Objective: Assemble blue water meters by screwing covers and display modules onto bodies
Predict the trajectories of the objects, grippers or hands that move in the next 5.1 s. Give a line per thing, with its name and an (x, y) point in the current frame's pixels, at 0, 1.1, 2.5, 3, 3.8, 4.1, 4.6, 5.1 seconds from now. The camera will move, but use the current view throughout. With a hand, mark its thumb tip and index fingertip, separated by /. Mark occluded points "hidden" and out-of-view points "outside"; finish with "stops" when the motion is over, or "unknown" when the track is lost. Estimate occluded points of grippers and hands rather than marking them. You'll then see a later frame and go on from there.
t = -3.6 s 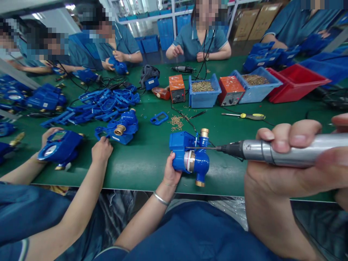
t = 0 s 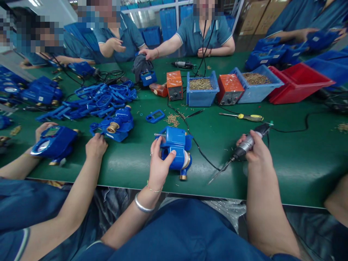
blue water meter: (176, 150) (199, 154) (189, 155) (172, 160) (160, 153) (161, 150) (162, 147) (173, 150)
silver electric screwdriver: (247, 144) (236, 138) stops
blue display cover with window: (164, 138) (203, 138) (180, 139) (157, 150) hidden hidden hidden hidden
left hand: (174, 151)/(162, 137) (207, 152)/(212, 120) (187, 152)/(190, 130) (164, 164)/(164, 140) (155, 179)/(148, 174) (148, 175)/(139, 157) (159, 152)/(152, 139) (173, 158)/(163, 148)
right hand: (250, 132)/(250, 134) (200, 156)/(210, 142) unknown

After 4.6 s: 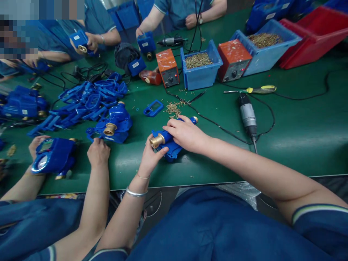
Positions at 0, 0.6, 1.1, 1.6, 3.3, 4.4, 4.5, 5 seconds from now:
blue water meter: (170, 141) (183, 142) (188, 142) (189, 143) (192, 147) (196, 144) (195, 143) (196, 137)
silver electric screwdriver: (249, 117) (249, 117) (254, 111) hidden hidden (248, 103) (248, 98) (310, 57)
left hand: (168, 147)/(157, 134) (185, 151)/(172, 142) (192, 153)/(175, 144) (195, 154)/(177, 145) (199, 153)/(179, 144) (205, 143)/(183, 131) (205, 142)/(183, 130) (203, 135)/(182, 124)
right hand: (173, 133)/(165, 131) (205, 132)/(193, 121) (250, 113)/(251, 110) unknown

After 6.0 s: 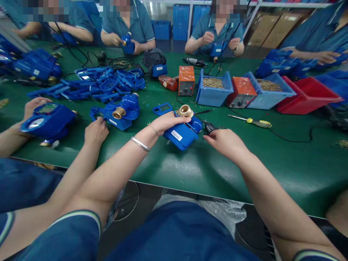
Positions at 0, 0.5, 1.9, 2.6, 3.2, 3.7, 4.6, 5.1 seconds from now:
blue water meter: (184, 130) (185, 128) (190, 132) (201, 131) (201, 135) (209, 131) (215, 143) (216, 152)
silver electric screwdriver: (211, 130) (227, 129) stops
blue display cover with window: hidden hidden (174, 141) (177, 136) (173, 145) (134, 154) stops
left hand: (193, 120)/(192, 117) (196, 120)/(195, 118) (189, 148)/(176, 109) (198, 152)/(192, 108) (194, 156)/(193, 111) (193, 141)/(189, 110) (213, 135)/(212, 136) unknown
right hand: (204, 137)/(209, 141) (195, 133)/(191, 118) (198, 135)/(194, 130) (204, 157)/(212, 117) (193, 153)/(193, 117) (206, 149)/(211, 111) (224, 162)/(235, 128) (230, 160)/(233, 141)

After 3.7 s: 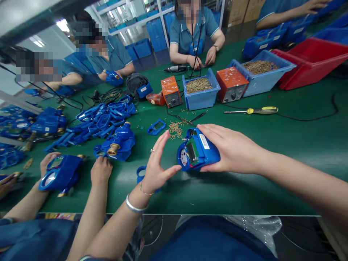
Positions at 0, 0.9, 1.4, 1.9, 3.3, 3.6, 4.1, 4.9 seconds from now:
blue water meter: (198, 151) (213, 156) (215, 167) (215, 177) (218, 181) (250, 177) (248, 190) (203, 187)
left hand: (183, 167)/(170, 135) (208, 149)/(210, 146) unknown
right hand: (200, 172)/(195, 128) (229, 175)/(230, 135) (234, 175)/(232, 150) (235, 176)/(239, 160) (231, 182)/(224, 164) (268, 172)/(261, 169) (264, 186)/(255, 179) (211, 179)/(209, 166)

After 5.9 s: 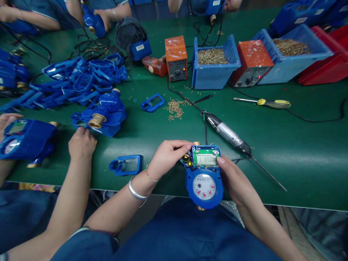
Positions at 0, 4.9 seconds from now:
blue display cover with window: (127, 165) (147, 94)
left hand: (194, 146)/(198, 145) (128, 115)/(130, 110)

